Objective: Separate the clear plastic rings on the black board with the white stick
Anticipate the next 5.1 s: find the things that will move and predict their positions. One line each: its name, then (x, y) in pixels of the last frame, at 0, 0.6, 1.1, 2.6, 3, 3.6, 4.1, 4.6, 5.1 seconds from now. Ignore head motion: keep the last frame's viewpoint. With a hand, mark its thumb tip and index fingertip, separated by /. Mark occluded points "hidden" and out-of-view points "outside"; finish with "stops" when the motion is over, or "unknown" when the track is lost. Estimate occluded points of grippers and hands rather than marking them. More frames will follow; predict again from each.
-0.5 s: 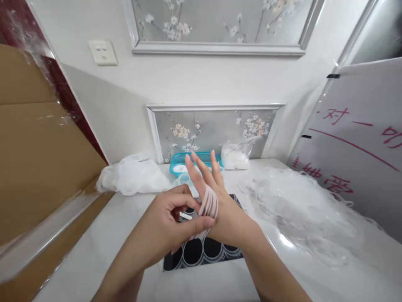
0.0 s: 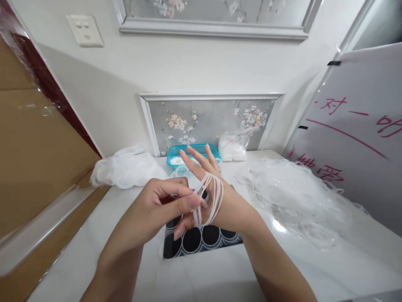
white stick tool: (195, 216) (195, 216) (195, 216) (195, 216) (195, 216) (195, 216) (195, 216) (195, 216) (192, 209)
bunch of clear plastic rings: (209, 200) (212, 202) (216, 176) hidden hidden hidden hidden hidden hidden
left hand: (201, 195)/(196, 219) (199, 195)/(200, 214) (207, 191)/(211, 197) (167, 211)/(168, 219) (168, 214)/(169, 221) (169, 213)/(170, 219) (169, 214)/(170, 221) (170, 215)/(170, 222) (172, 220)/(170, 228)
right hand: (170, 228)/(179, 150) (171, 224)/(182, 146) (188, 174)/(189, 147) (192, 167)/(193, 169) (191, 167)/(192, 168) (190, 167)/(191, 166) (190, 167)/(191, 165) (191, 158)/(190, 160) (190, 209)/(195, 211)

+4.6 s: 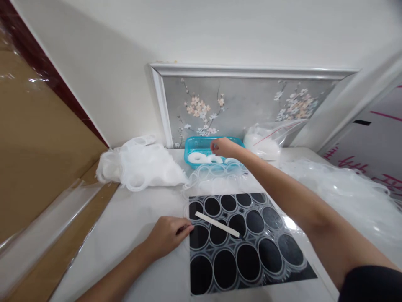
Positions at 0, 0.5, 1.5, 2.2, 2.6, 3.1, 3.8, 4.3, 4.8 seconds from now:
white stick tool: (217, 224) (215, 216) (214, 207) (236, 173) (227, 210) (225, 199) (221, 200) (232, 205) (243, 199)
left hand: (192, 226)/(191, 232) (196, 234)/(191, 240) (205, 244)/(199, 226) (204, 242)/(201, 228) (223, 273)/(213, 232) (225, 284)/(219, 239) (225, 282)/(217, 240) (229, 291)/(218, 241) (231, 271)/(221, 231)
right hand: (214, 155)/(211, 156) (218, 222)/(224, 225) (203, 217)/(200, 220) (217, 184)/(218, 186) (203, 209)/(198, 204) (204, 217)/(202, 219) (205, 220)/(205, 222) (213, 192)/(209, 196) (222, 214)/(222, 216)

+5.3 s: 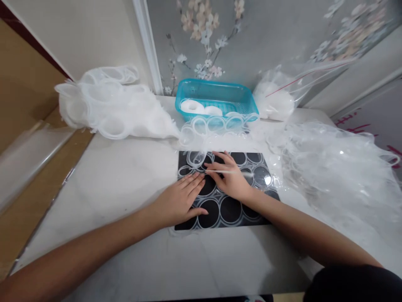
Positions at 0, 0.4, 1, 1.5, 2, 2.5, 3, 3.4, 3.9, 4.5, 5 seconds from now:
white stick tool: (228, 173) (284, 136) (246, 157) (288, 136) (262, 156) (320, 135) (275, 153) (275, 154) (274, 154) (266, 172) (312, 133)
bunch of clear plastic rings: (197, 159) (208, 158) (222, 157) (229, 156) (236, 155) (245, 155) (254, 154) (254, 154) (255, 154) (253, 157) (261, 171)
left hand: (208, 215)/(206, 181) (208, 213)/(205, 183) (227, 206)/(223, 177) (229, 209)/(224, 178) (241, 201)/(237, 175) (244, 204)/(240, 174) (250, 195)/(250, 171) (250, 195)/(250, 171) (250, 194)/(250, 170) (252, 195)/(252, 170) (260, 146)/(264, 121)
right hand: (208, 172)/(204, 175) (248, 133)/(244, 136) (224, 165)/(221, 166) (262, 133)/(257, 133) (241, 160)/(238, 162) (288, 130)/(283, 130) (257, 155)/(253, 157) (257, 156)/(253, 157) (257, 155)/(254, 157) (256, 160)/(249, 159) (278, 142)/(277, 152)

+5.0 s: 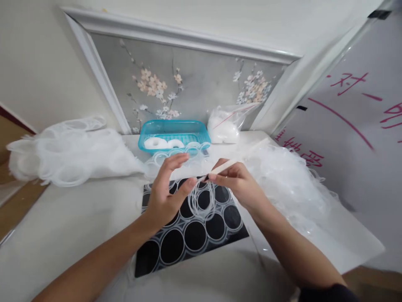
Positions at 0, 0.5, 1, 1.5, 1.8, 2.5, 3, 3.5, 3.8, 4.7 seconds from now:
white stick tool: (229, 164) (225, 160) (223, 161) (217, 171) (220, 170) (221, 166) (197, 176) hidden hidden hidden
bunch of clear plastic rings: (202, 199) (189, 192) (191, 189) (178, 193) (178, 196) (183, 204) (180, 204) (184, 203) (186, 207) (189, 209)
left hand: (194, 179)/(194, 161) (191, 176)/(197, 167) (177, 177)/(180, 160) (174, 179)/(179, 164) (178, 182)/(182, 169) (181, 184)/(183, 178) (176, 186)/(177, 183) (181, 189)/(181, 188) (184, 187)/(183, 187) (184, 193)/(184, 188)
right hand: (210, 173)/(212, 180) (202, 179)/(208, 181) (210, 178)/(215, 180) (203, 195)/(207, 195) (202, 194)/(206, 196) (205, 183)/(209, 187) (198, 218)/(203, 221) (188, 225)/(194, 190) (192, 203)/(189, 195) (205, 187)/(206, 200)

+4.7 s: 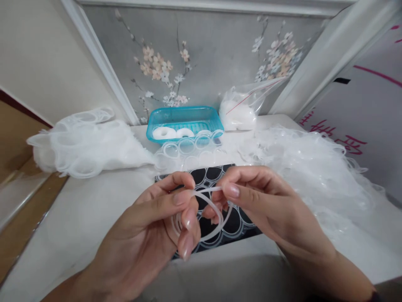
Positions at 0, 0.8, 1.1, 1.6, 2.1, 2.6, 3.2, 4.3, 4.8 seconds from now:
bunch of clear plastic rings: (201, 215) (197, 210) (202, 213) (203, 212) (202, 213) (205, 215) (204, 214) (204, 213) (198, 201)
left hand: (194, 194)/(194, 186) (202, 213)/(204, 194) (203, 205)/(204, 191) (203, 209)/(204, 188) (194, 212)/(205, 190) (185, 217)/(202, 191) (187, 215)/(205, 192) (185, 205)/(201, 186) (182, 184)/(186, 171)
right hand: (222, 186)/(223, 203) (211, 220)/(223, 202) (212, 214)/(222, 198) (214, 200)/(224, 184) (217, 194)/(221, 181) (218, 193)/(218, 179) (219, 187)/(215, 168) (220, 182)/(216, 166) (213, 169)/(200, 181)

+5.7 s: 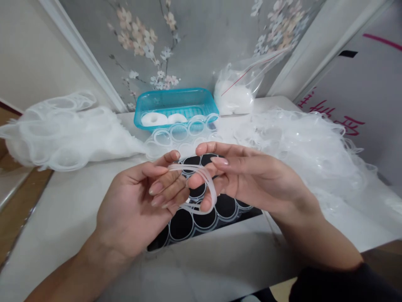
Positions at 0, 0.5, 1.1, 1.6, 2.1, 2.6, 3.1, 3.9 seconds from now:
bunch of clear plastic rings: (194, 188) (197, 194) (197, 196) (195, 193) (205, 174) (260, 173) outside (268, 207)
left hand: (170, 173)/(175, 158) (168, 183)/(176, 165) (166, 188)/(174, 168) (168, 180)/(175, 163) (216, 197)/(206, 201) (253, 183)/(256, 195) (385, 126)/(369, 128) (257, 227)/(255, 226)
right hand: (211, 158)/(199, 156) (218, 176)/(200, 155) (217, 183)/(201, 155) (212, 185)/(197, 157) (206, 174)/(206, 139) (262, 174)/(269, 136) outside unknown

